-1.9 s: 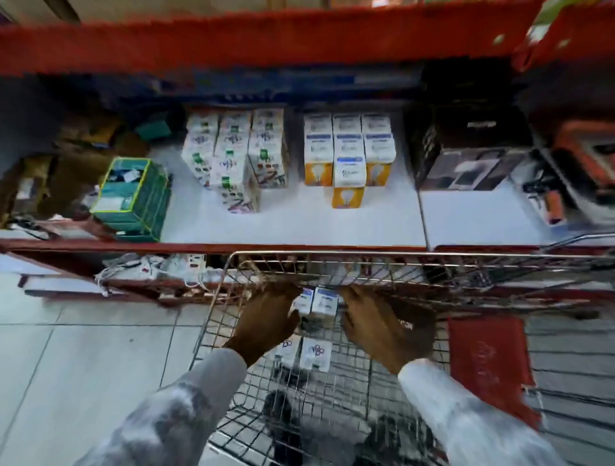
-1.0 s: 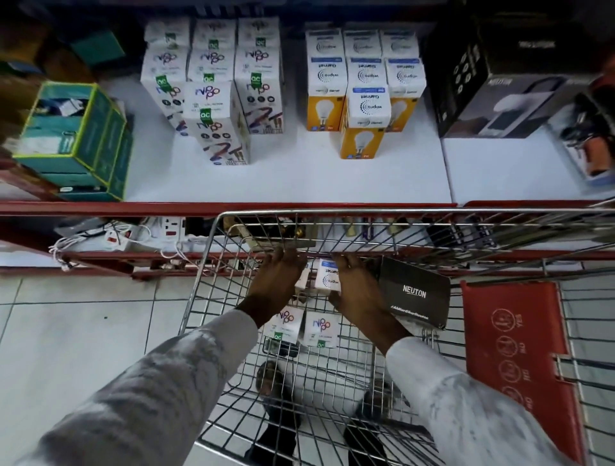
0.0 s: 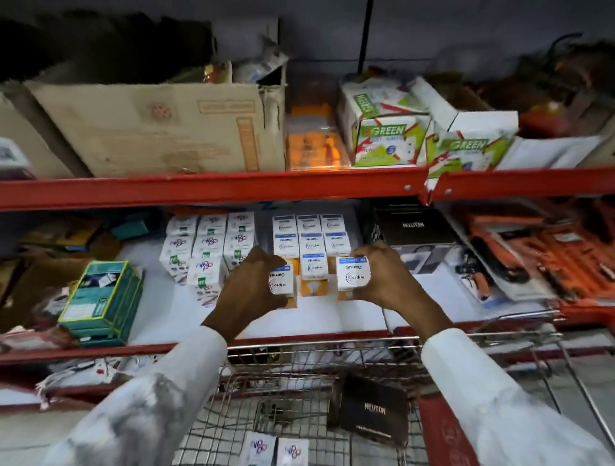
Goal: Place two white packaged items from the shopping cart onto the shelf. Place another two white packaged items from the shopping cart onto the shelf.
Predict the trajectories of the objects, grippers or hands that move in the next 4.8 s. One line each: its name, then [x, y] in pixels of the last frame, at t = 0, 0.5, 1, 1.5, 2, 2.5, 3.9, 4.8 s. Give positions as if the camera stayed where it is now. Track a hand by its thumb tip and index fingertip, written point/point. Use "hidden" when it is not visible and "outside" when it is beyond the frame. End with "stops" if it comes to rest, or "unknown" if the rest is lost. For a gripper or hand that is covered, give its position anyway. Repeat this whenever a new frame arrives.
white, blue and orange bulb box: [282, 283] [290, 269] stops
white, blue and orange bulb box: [352, 276] [340, 268] stops
white Nippo box: [258, 449] [258, 449] [258, 449] [258, 449] [258, 449] [258, 452] [169, 285] [180, 283]
white Nippo box: [292, 453] [292, 453] [292, 453] [292, 453] [292, 453] [284, 451] [236, 279] [232, 278]
left hand: [288, 304]/[282, 265] [291, 283]/[288, 251] [291, 286]/[290, 256] [281, 352]/[286, 308] outside/[267, 419] outside/[261, 422] [154, 304]/[158, 267] [165, 302]/[171, 265]
right hand: [344, 297]/[350, 259] [344, 282]/[342, 250] [346, 281]/[344, 249] [334, 331]/[340, 284] outside/[289, 410] outside/[287, 428] [238, 297]/[237, 263] [236, 297]/[230, 265]

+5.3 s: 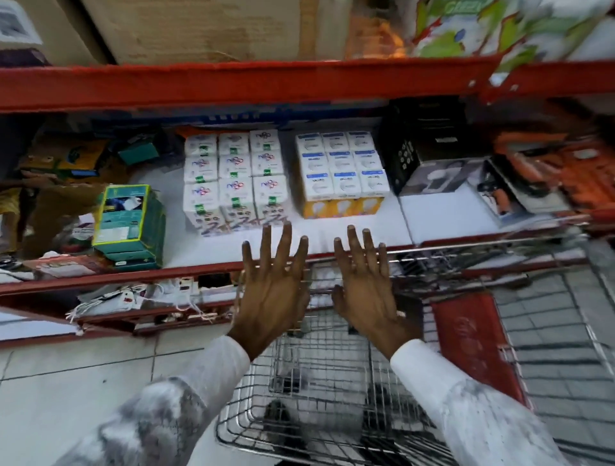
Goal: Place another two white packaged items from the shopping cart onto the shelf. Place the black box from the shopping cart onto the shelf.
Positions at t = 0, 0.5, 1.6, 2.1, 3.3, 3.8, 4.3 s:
black Neuton box: hidden [400, 313] [434, 280] [482, 180] [450, 196] [446, 194] [445, 194]
left hand: [309, 287]/[302, 238] [393, 328]/[376, 306] [417, 270]/[408, 269] [478, 179]/[467, 170] [459, 200]/[442, 191] [449, 201]/[434, 190] [448, 197]/[438, 188]
right hand: [338, 290]/[341, 240] [422, 330]/[428, 310] [499, 267]/[504, 272] [567, 173]/[561, 175] [512, 194]/[503, 194] [509, 191]/[501, 190] [511, 189]/[499, 188]

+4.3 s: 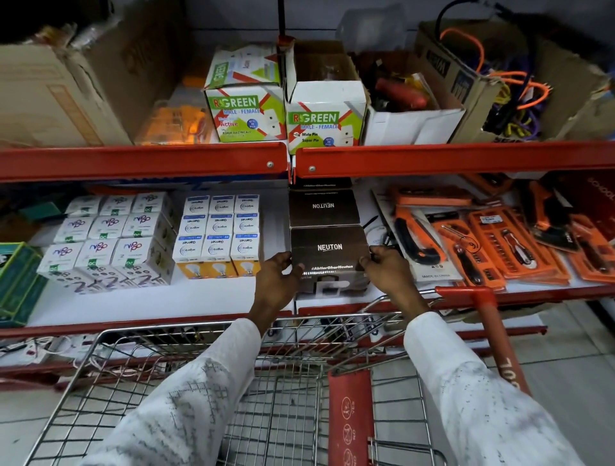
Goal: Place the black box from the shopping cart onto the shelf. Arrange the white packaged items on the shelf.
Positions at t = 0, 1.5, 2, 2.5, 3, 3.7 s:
white, blue and orange bulb box: [188, 256] [186, 250] [186, 252] [164, 251] stops
black Neuton box: [329, 258] [348, 259] stops
left hand: [301, 265]/[297, 255] [181, 248]/[174, 248] [182, 249]/[176, 250] [45, 251]/[45, 252] [46, 254]/[53, 266] [45, 248]/[55, 262]
right hand: [361, 259]/[356, 257] [250, 248]/[254, 251] [250, 246]/[253, 248] [150, 239]/[163, 227] [116, 262]/[147, 247] [129, 253]/[147, 255]

